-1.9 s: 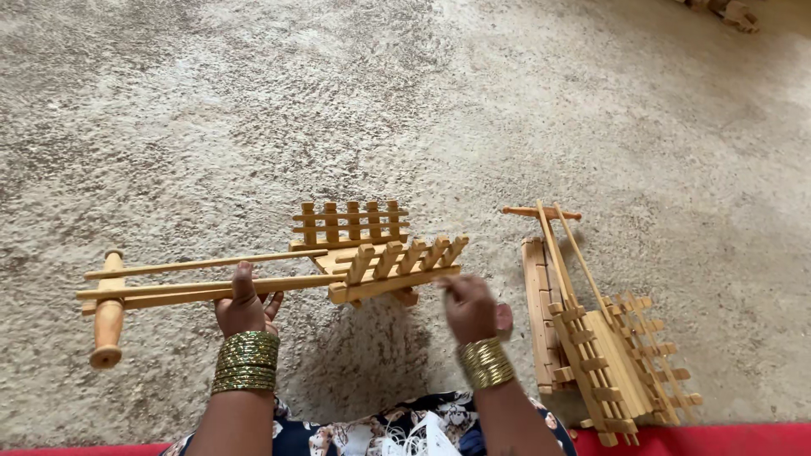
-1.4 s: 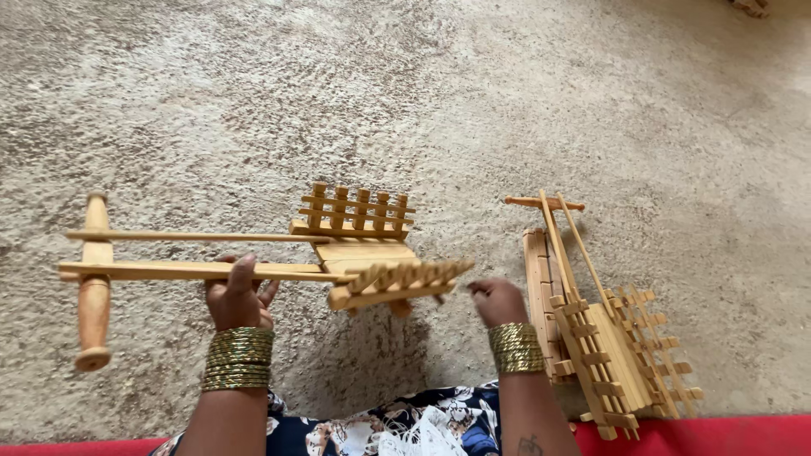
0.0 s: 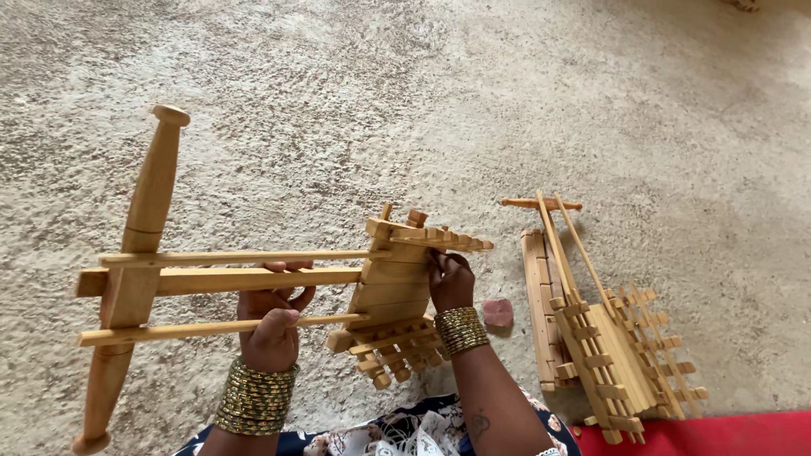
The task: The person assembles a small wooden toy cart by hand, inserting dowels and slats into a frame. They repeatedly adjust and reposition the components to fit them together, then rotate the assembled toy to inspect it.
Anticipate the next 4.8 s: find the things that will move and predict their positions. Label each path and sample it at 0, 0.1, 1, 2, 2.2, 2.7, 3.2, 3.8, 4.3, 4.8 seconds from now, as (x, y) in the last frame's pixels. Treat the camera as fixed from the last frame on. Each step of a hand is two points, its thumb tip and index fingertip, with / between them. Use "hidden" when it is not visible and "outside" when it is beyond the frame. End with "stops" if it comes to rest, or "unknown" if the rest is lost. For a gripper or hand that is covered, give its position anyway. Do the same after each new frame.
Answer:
small folded sandpaper piece: (433, 255) (438, 257) (509, 258) (458, 270) (431, 270) (437, 267) (428, 295) (456, 301) (435, 239) (438, 240)
left hand: (293, 311)/(280, 266) (292, 310)/(281, 266) (272, 301)/(267, 250) (271, 293)/(262, 257) (270, 293)/(261, 256) (280, 292)/(274, 257) (278, 288)/(271, 256) (264, 289)/(257, 258) (269, 293)/(252, 255) (274, 295)/(256, 255)
right hand: (431, 259)/(431, 246) (427, 256)/(428, 253) (515, 266)/(509, 263) (473, 277)/(463, 272) (440, 272)/(433, 264) (453, 273)/(445, 265) (440, 293)/(429, 299) (468, 302)/(457, 301) (441, 246)/(444, 241) (438, 246)/(443, 244)

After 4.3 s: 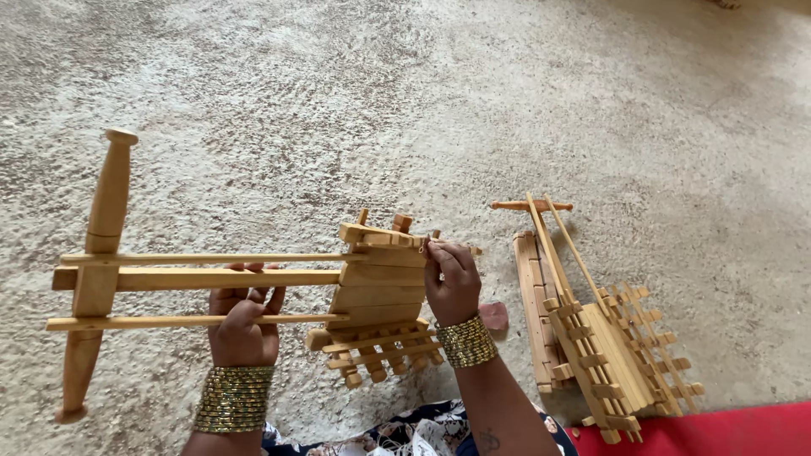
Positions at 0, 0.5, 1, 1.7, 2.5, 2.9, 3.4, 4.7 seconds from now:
wooden toy cart: (348, 279) (348, 278) (352, 280) (354, 283) (357, 282) (346, 280) (346, 282) (322, 294)
small folded sandpaper piece: (424, 246) (428, 247) (393, 255) hidden hidden hidden hidden hidden
left hand: (259, 307)/(241, 269) (264, 309)/(244, 269) (286, 306)/(267, 273) (285, 312)/(267, 280) (282, 316)/(267, 280) (281, 308)/(261, 274) (294, 313)/(278, 278) (297, 308)/(276, 268)
right hand: (431, 253)/(433, 248) (428, 253)/(433, 251) (405, 263)/(404, 259) (396, 270)/(391, 256) (387, 269)/(378, 251) (384, 275)/(380, 266) (343, 316)/(343, 304) (363, 308)/(363, 306)

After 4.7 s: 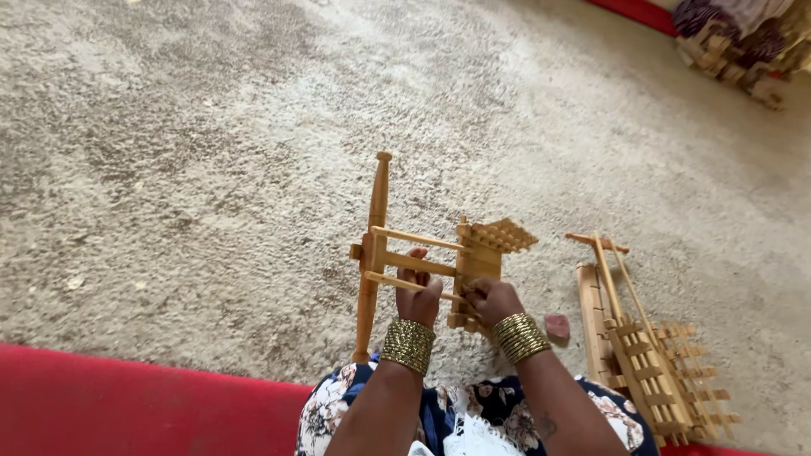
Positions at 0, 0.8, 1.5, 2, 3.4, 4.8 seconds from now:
wooden toy cart: (457, 271) (453, 271) (437, 271) (433, 272) (452, 269) (453, 267)
small folded sandpaper piece: hidden hidden (452, 314) hidden (454, 281) hidden
left hand: (438, 278)/(424, 246) (401, 279)/(390, 246) (381, 277)/(366, 247) (379, 276)/(363, 249) (400, 279)/(389, 245) (403, 277)/(391, 243)
right hand: (469, 294)/(467, 293) (471, 322)/(461, 318) (463, 317)/(452, 315) (466, 312)/(462, 314) (460, 291)/(458, 286) (477, 289)/(473, 283)

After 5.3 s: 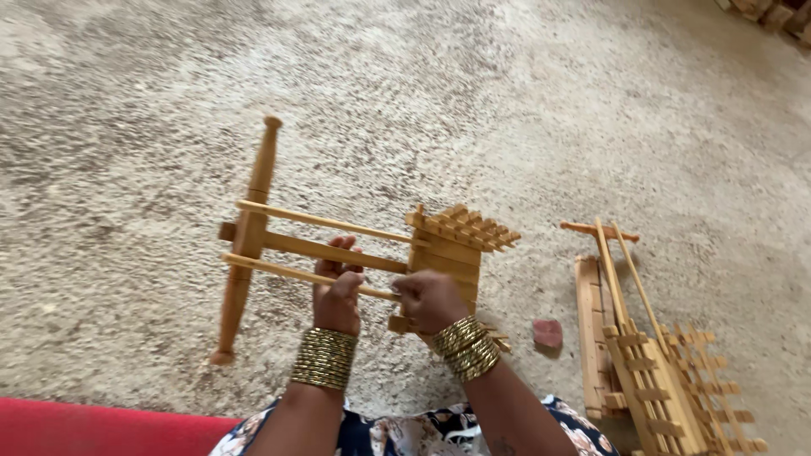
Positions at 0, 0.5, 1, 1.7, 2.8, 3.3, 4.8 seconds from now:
wooden toy cart: (411, 267) (407, 265) (403, 252) (406, 235) (427, 265) (430, 281) (407, 297)
small folded sandpaper piece: hidden hidden hidden (406, 286) (521, 295) (553, 294) (504, 288)
left hand: (356, 276)/(342, 239) (364, 252)/(352, 235) (382, 263)/(368, 237) (395, 271)/(405, 261) (397, 279)/(413, 272) (319, 272)/(350, 266) (285, 272)/(321, 265)
right hand: (400, 288)/(398, 284) (402, 291)/(403, 291) (405, 283)/(407, 271) (419, 304)/(417, 287) (529, 308)/(529, 296) (555, 308)/(559, 297) (502, 297)/(509, 283)

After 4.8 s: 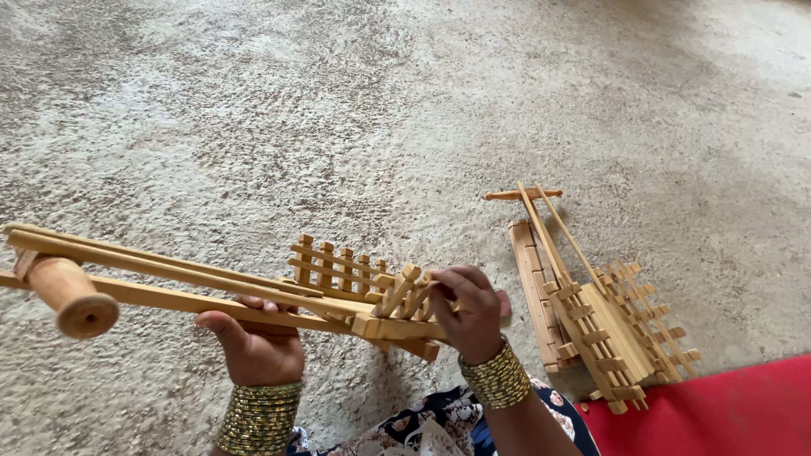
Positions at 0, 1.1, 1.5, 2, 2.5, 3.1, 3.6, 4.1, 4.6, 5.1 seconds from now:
wooden toy cart: (340, 310) (343, 316) (344, 314) (356, 314) (348, 318) (345, 305) (337, 305) (354, 295) (353, 298) (366, 303)
small folded sandpaper piece: (431, 277) hidden hidden hidden hidden (442, 263) (441, 266) (441, 268) stops
left hand: (193, 323)/(240, 302) (202, 328)/(258, 313) (204, 327)/(259, 310) (229, 339)/(281, 322) (212, 338)/(262, 317) (195, 333)/(254, 316) (180, 338)/(239, 320) (281, 318)/(318, 314) (349, 327)/(347, 304) (365, 335)/(366, 322)
right hand: (431, 287)/(434, 271) (424, 324)/(415, 318) (433, 319)/(426, 321) (422, 310)/(417, 301) (433, 300)/(429, 297) (445, 272)/(443, 260) (433, 292)/(426, 288) (447, 271)/(441, 261) (450, 276)/(442, 272) (457, 281)/(443, 272)

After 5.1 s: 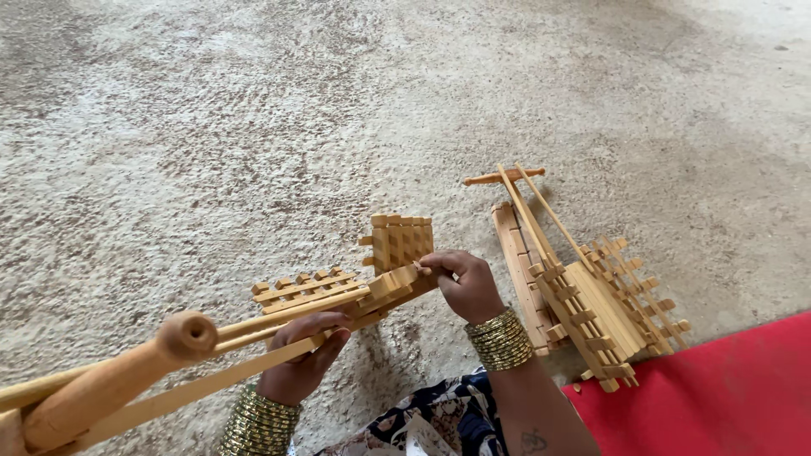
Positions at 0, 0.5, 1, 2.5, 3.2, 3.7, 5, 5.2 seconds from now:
wooden toy cart: (345, 304) (351, 302) (350, 301) (350, 300) (334, 298) (332, 287) (339, 292) (348, 287)
small folded sandpaper piece: (422, 266) hidden hidden (438, 256) (409, 252) hidden (381, 273) (398, 249)
left hand: (346, 337)/(346, 324) (346, 336)/(345, 322) (348, 332)/(346, 320) (345, 336)/(343, 318) (324, 326)/(321, 305) (327, 323)/(316, 297) (336, 316)/(323, 287) (347, 317)/(337, 291)
right hand: (438, 272)/(423, 265) (414, 288)/(401, 285) (414, 280)/(401, 272) (450, 253)/(440, 244) (412, 257)/(409, 255) (385, 266)/(376, 256) (380, 278)/(375, 268) (400, 254)/(398, 248)

